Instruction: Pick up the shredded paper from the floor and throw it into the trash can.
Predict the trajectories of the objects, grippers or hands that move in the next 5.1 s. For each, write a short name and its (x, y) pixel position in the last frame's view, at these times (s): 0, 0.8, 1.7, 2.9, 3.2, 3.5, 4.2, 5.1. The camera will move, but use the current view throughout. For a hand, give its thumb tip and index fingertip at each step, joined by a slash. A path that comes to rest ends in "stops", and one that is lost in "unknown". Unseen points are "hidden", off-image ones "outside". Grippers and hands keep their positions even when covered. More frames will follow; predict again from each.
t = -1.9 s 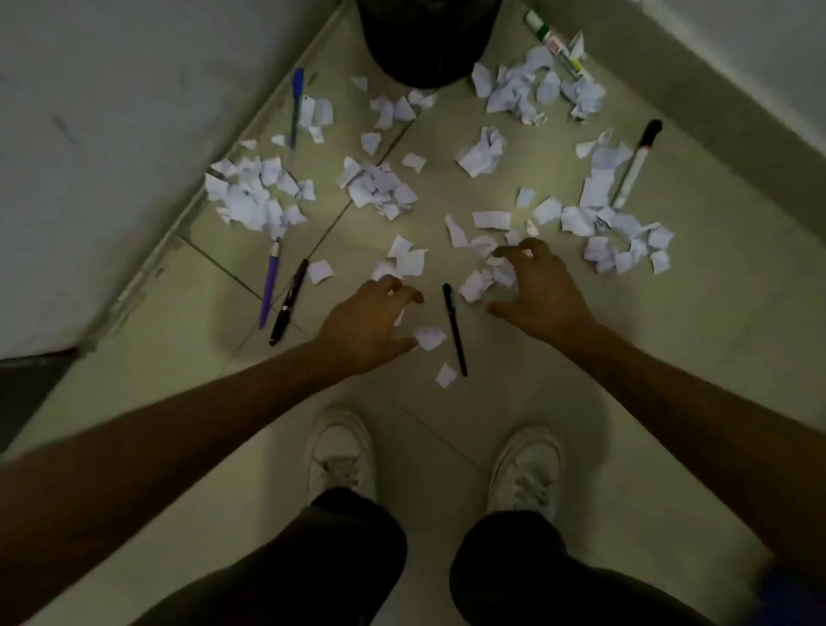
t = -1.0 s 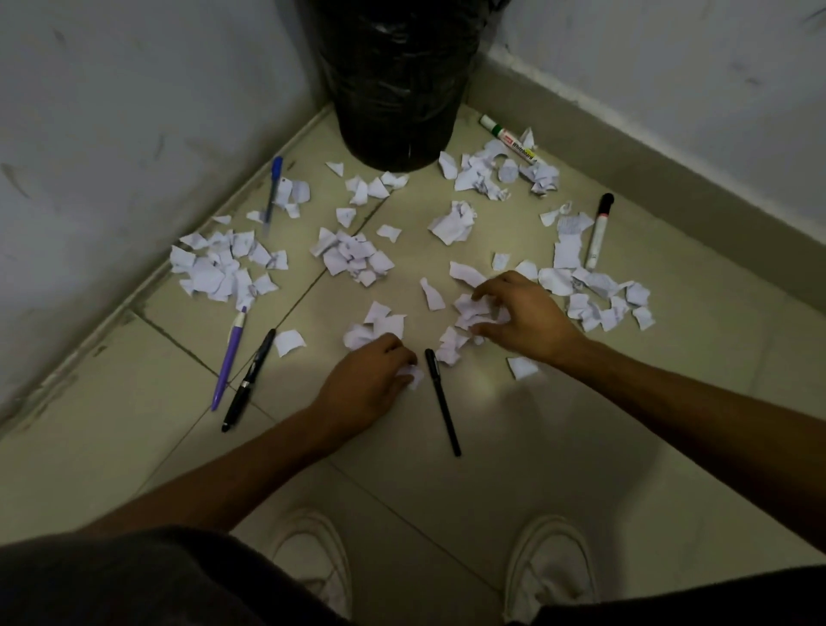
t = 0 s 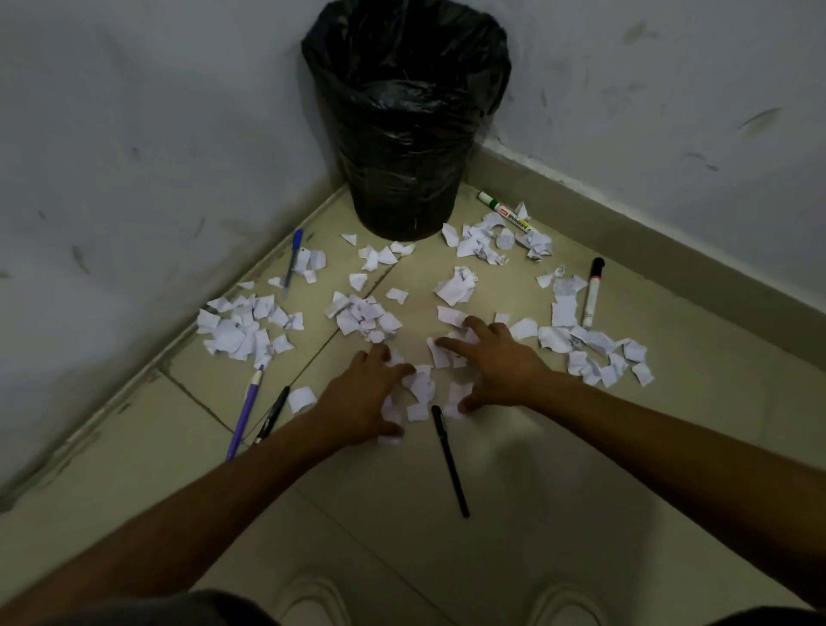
shredded white paper scraps: (432, 377) (406, 358) (426, 326) (428, 339) (428, 339) (419, 350) (419, 329) (415, 226)
left hand: (404, 429)/(408, 365) (376, 394)/(379, 322) (386, 310)/(388, 302) (404, 274)/(390, 243) (346, 402)/(338, 357) (353, 391)/(360, 375) (411, 351)/(382, 292) (393, 217)/(388, 213)
right hand: (459, 404)/(443, 339) (468, 380)/(456, 339) (478, 339)/(472, 328) (480, 271)/(474, 241) (501, 443)/(490, 404) (465, 379)/(458, 369) (438, 343)/(450, 277) (449, 236)/(448, 229)

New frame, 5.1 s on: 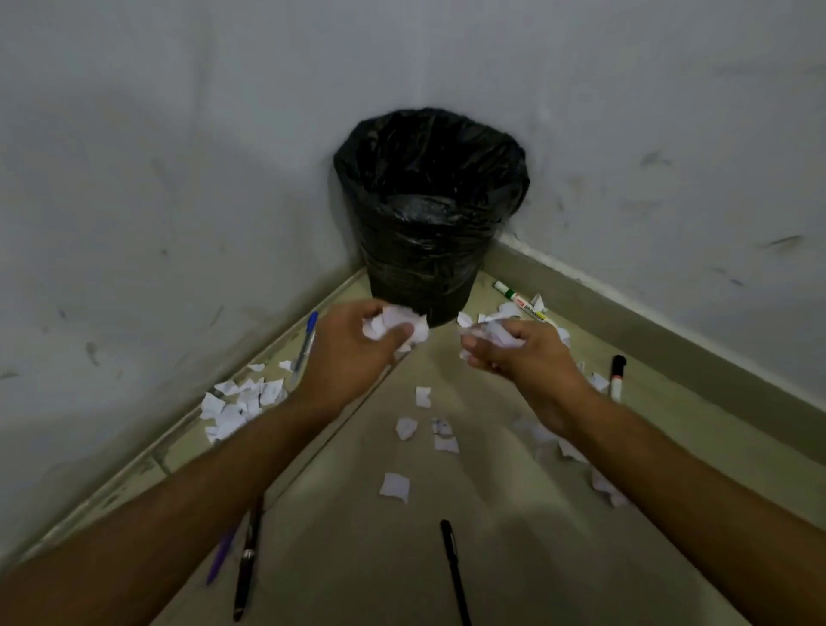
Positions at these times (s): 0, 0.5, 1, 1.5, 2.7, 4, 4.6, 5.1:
shredded white paper scraps: (432, 329) (437, 156) (409, 404) (296, 417) (395, 426) (411, 390) (428, 152) (437, 143)
left hand: (411, 322)/(406, 316) (423, 173)/(408, 150) (332, 237)/(326, 215) (299, 441)/(291, 422) (390, 419)/(377, 378) (397, 391)/(394, 388) (417, 154)/(412, 151) (407, 156)/(427, 145)
right hand: (467, 342)/(466, 334) (428, 155)/(441, 146) (451, 179)/(446, 163) (421, 425)/(417, 395) (425, 372)/(429, 348) (444, 380)/(439, 372) (447, 152)/(443, 142) (458, 165)/(441, 140)

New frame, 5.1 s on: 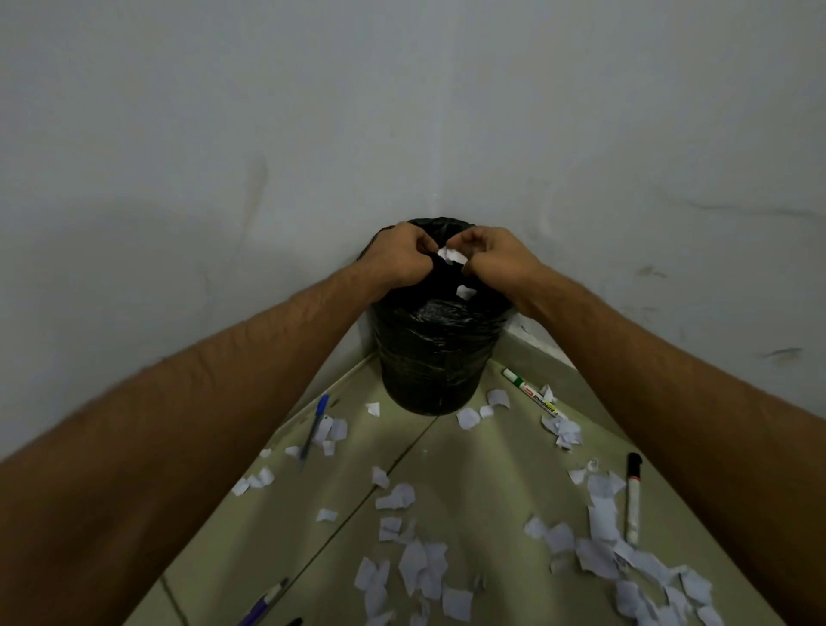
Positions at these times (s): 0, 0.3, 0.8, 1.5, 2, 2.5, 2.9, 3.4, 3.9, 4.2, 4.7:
shredded white paper scraps: (450, 257) (466, 267) (412, 572) (414, 537) (398, 515) (414, 538) (401, 533) (430, 263) (415, 533) (415, 533) (270, 494)
left hand: (423, 264)/(441, 254) (421, 264)/(435, 253) (398, 265)/(408, 258) (402, 544)/(401, 504) (386, 540)/(381, 452) (410, 551)/(406, 507) (392, 531)/(388, 539) (428, 255)/(423, 255) (413, 258)/(441, 236) (372, 288)/(386, 270) (265, 510)/(273, 492)
right hand: (469, 273)/(453, 250) (472, 273)/(471, 258) (518, 288)/(501, 280) (432, 569)/(434, 525) (405, 571)/(413, 467) (419, 567)/(414, 503) (433, 544)/(425, 540) (469, 272)/(466, 265) (474, 278)/(463, 250) (434, 319)/(439, 312) (411, 480)/(409, 458)

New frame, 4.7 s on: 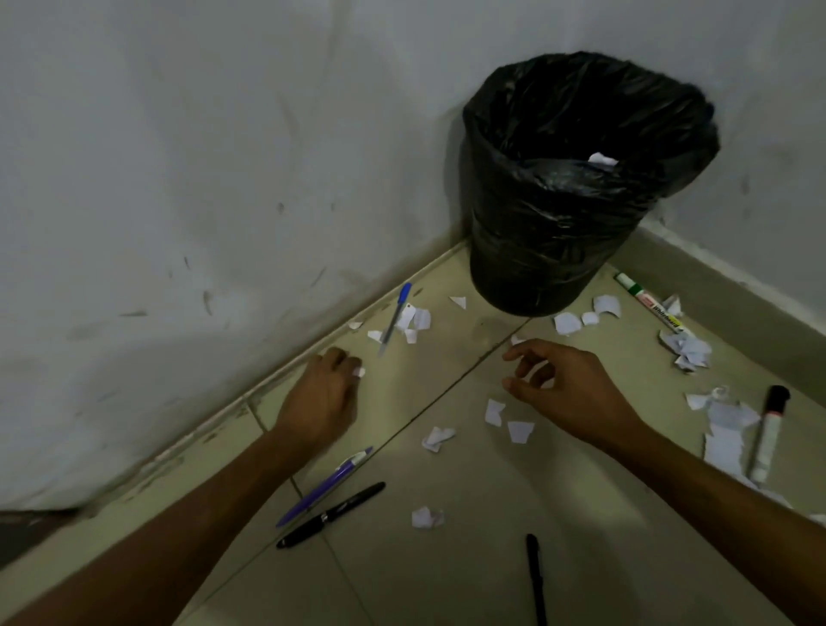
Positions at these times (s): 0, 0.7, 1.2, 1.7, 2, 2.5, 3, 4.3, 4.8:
shredded white paper scraps: (356, 372) (378, 405) (424, 316) (464, 364) (500, 391) (475, 408) (522, 405) (626, 448) (636, 459)
left hand: (351, 386)/(358, 371) (350, 400)/(357, 374) (420, 346)/(425, 313) (467, 325)/(472, 290) (487, 403)/(494, 379) (472, 425)/(460, 399) (489, 402)/(486, 370) (479, 429)/(472, 390) (470, 451)/(453, 389)
right hand: (505, 379)/(504, 355) (519, 382)/(517, 366) (526, 382)/(522, 369) (545, 383)/(540, 369) (520, 357)/(511, 335) (564, 346)/(569, 327) (654, 309)/(663, 319) (647, 393)/(665, 387) outside

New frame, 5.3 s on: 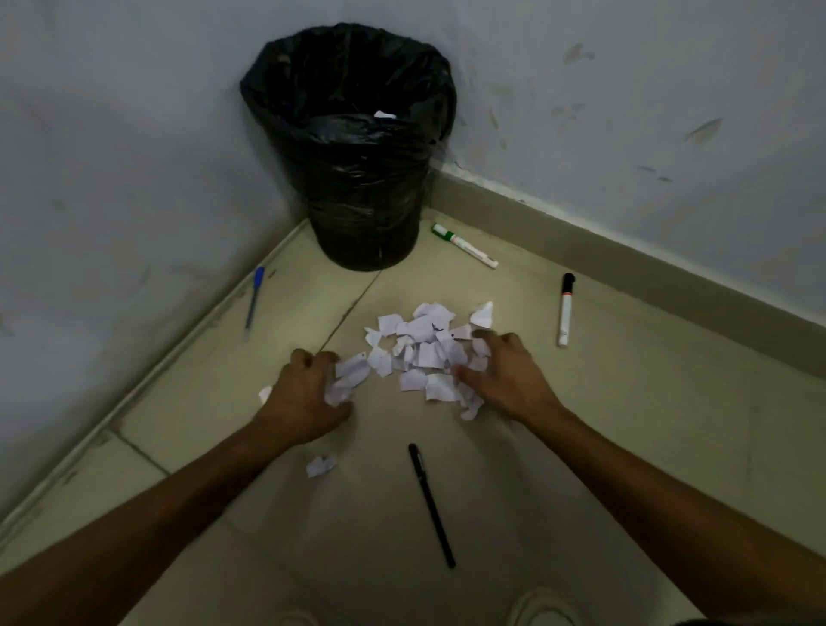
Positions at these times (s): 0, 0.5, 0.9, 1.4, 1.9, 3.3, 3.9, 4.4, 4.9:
shredded white paper scraps: (423, 351) (409, 348) (414, 325) (381, 99) (338, 103) (396, 391) (393, 346) (398, 369) (408, 374)
left hand: (357, 409)/(333, 360) (406, 377)/(402, 335) (378, 327)/(378, 325) (327, 49)/(323, 42) (318, 62)/(326, 55) (352, 451)/(339, 440) (366, 330)/(347, 295) (356, 375)/(342, 328) (405, 379)/(391, 359)
right hand: (450, 370)/(474, 324) (408, 359)/(405, 342) (437, 325)/(425, 313) (411, 111)/(411, 98) (347, 74)/(332, 65) (447, 415)/(439, 373) (394, 339)/(401, 269) (411, 378)/(396, 321) (407, 379)/(405, 364)

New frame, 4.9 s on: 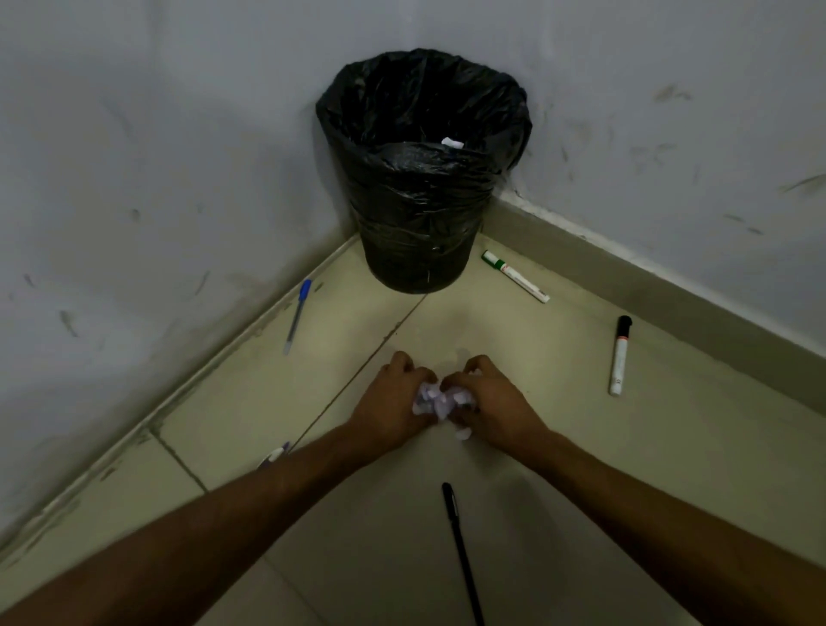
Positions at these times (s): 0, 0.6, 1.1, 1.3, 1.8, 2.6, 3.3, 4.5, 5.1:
shredded white paper scraps: (441, 401) (442, 285) (435, 74) (439, 403) (439, 403) (436, 401) (437, 417) (423, 287) (440, 46)
left hand: (445, 413)/(431, 389) (413, 275)/(411, 274) (412, 119)/(416, 105) (392, 101)/(410, 84) (412, 315)/(414, 304) (398, 407)/(417, 374) (422, 438)/(414, 375) (429, 288)/(419, 275) (405, 73)/(423, 66)
right hand: (447, 413)/(445, 396) (466, 300)/(460, 293) (431, 87)/(440, 86) (448, 107)/(429, 92) (492, 328)/(485, 321) (456, 392)/(431, 374) (450, 462)/(443, 381) (437, 297)/(430, 286) (447, 66)/(454, 65)

